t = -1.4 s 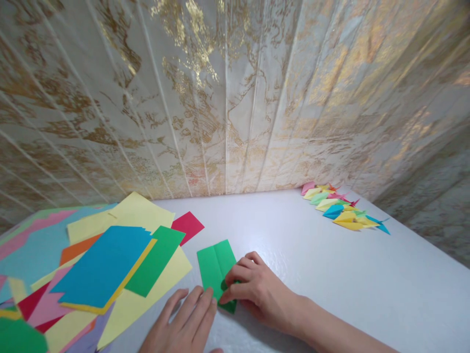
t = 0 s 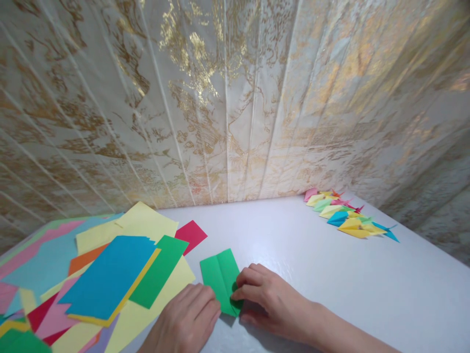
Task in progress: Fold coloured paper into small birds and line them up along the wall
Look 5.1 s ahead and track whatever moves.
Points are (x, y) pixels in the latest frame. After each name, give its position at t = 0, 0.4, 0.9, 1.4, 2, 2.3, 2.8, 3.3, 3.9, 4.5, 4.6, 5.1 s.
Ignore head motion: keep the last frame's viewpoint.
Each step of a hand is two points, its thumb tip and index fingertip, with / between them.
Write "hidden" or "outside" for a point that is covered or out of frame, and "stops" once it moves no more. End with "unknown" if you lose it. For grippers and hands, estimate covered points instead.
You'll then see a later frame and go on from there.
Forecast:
green origami paper: (221, 278) (220, 272) (221, 275) (220, 277) (226, 269) (230, 267) (220, 273) stops
left hand: (213, 306)/(219, 316) (212, 299)/(210, 311) (209, 297)/(209, 308) (204, 301)/(210, 299) (211, 292)/(216, 290) (213, 297)/(228, 285) (217, 305)/(224, 311) (212, 321)/(227, 317) (213, 316)/(232, 310) (214, 319)/(233, 307) (216, 320)/(233, 309) (219, 330)/(233, 307)
right hand: (241, 316)/(231, 305) (235, 293)/(238, 295) (225, 304)/(236, 290) (249, 288)/(235, 281) (231, 296)/(233, 295) (226, 287)/(228, 288) (243, 308)/(234, 306) (238, 301)/(239, 302) (241, 297)/(241, 299) (242, 298)/(241, 300) (242, 297)/(241, 300) (244, 302)/(236, 290)

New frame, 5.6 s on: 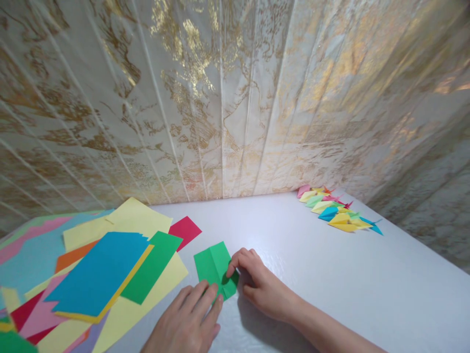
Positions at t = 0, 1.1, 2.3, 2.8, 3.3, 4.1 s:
green origami paper: (214, 269) (232, 284) (214, 272) (217, 274) stops
left hand: (211, 315)/(222, 300) (201, 302)/(219, 294) unknown
right hand: (253, 291)/(229, 278) (203, 274)/(207, 274) (223, 287)/(221, 290) (224, 290)/(229, 287) (225, 286)/(230, 285) (228, 285)/(230, 284)

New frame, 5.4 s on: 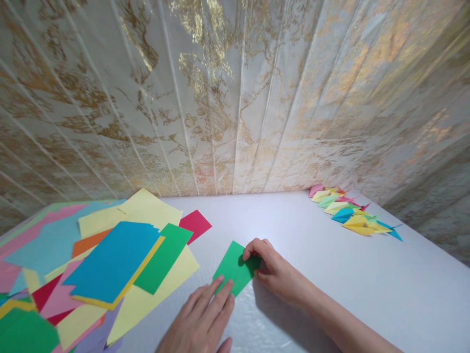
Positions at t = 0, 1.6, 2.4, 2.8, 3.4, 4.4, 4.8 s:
green origami paper: (235, 269) (207, 273) (212, 269) (221, 272) (222, 273) (223, 273) (219, 276)
left hand: (226, 321)/(234, 300) (226, 323)/(235, 292) (221, 302)/(231, 289) (221, 281)/(222, 291) (219, 279)/(221, 289) (221, 278)/(223, 282) (216, 281)/(218, 279)
right hand: (268, 276)/(248, 261) (248, 283)/(237, 288) (240, 290)/(233, 301) (244, 286)/(238, 284) (237, 294)/(235, 301) (237, 309)/(231, 297) (236, 308)/(231, 296)

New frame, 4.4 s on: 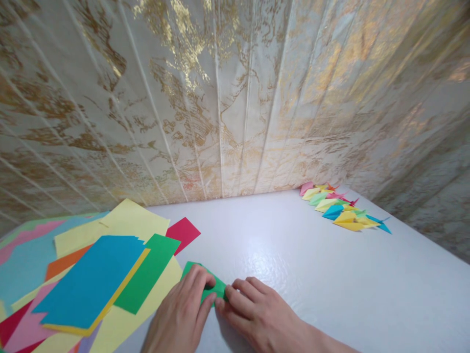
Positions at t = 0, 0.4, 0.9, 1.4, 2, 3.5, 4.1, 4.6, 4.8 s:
green origami paper: (211, 283) (208, 287) (199, 285) (208, 281) (215, 277) stops
right hand: (226, 322)/(220, 309) (226, 320)/(220, 308) (225, 320)/(223, 314) (239, 319)/(227, 318) (239, 303)/(223, 302) (222, 285)/(228, 286) (223, 289)/(225, 280) (239, 284)/(226, 274) (222, 293)/(222, 275)

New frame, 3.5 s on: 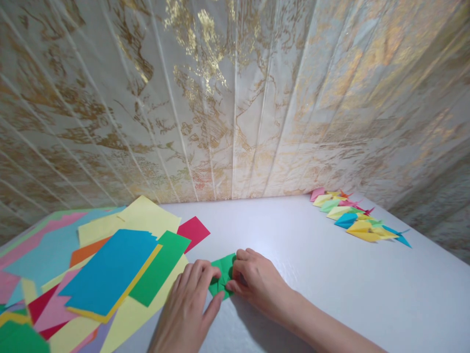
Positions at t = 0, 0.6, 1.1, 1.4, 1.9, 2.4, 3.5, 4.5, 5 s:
left hand: (215, 288)/(218, 284) (214, 287)/(220, 283) (213, 291)/(220, 282) (211, 293)/(219, 282) (207, 296)/(229, 282) (222, 299)/(227, 296) unknown
right hand: (230, 285)/(236, 287) (231, 290)/(233, 281) (248, 286)/(235, 275) (230, 293)/(231, 275) (255, 296)/(226, 282) (237, 318)/(222, 294) (234, 300)/(233, 304) (234, 299)/(236, 298) (235, 297)/(236, 298)

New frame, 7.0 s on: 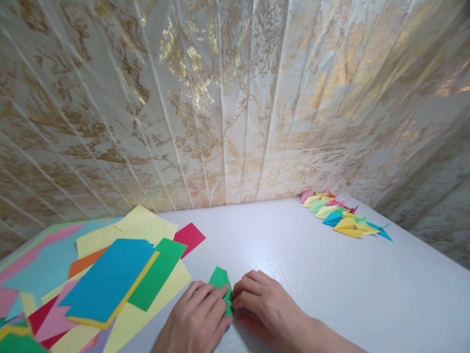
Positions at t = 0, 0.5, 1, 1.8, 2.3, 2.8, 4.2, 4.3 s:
left hand: (225, 309)/(231, 309) (214, 300)/(218, 310) (217, 298)/(220, 306) (218, 299)/(215, 311) (217, 300)/(213, 312) (214, 304)/(220, 300) unknown
right hand: (241, 312)/(231, 317) (234, 303)/(232, 306) (235, 304)/(232, 304) (251, 302)/(229, 309) (244, 310)/(232, 315) (239, 322)/(228, 311) (230, 296)/(232, 296) (230, 295)/(233, 295)

